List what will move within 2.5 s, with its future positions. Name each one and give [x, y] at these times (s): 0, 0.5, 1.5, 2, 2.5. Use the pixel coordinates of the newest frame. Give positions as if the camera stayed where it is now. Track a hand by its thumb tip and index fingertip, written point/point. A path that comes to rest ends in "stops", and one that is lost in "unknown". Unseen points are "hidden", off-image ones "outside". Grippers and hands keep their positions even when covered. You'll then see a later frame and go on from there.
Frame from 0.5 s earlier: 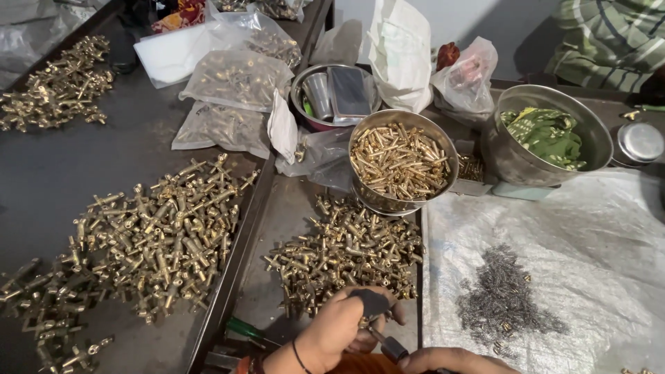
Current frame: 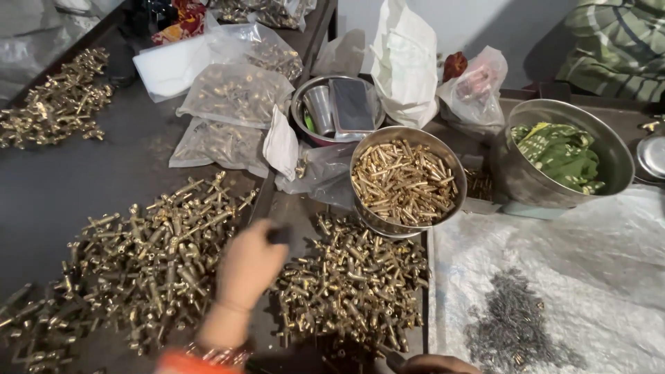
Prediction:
brass valve fitting: hidden [299, 228] [366, 337] [370, 347] hidden
left hand: [275, 231]/[268, 216] [301, 227]/[307, 222] [369, 301]/[388, 334] [373, 316]/[390, 329] [287, 298]/[297, 297]

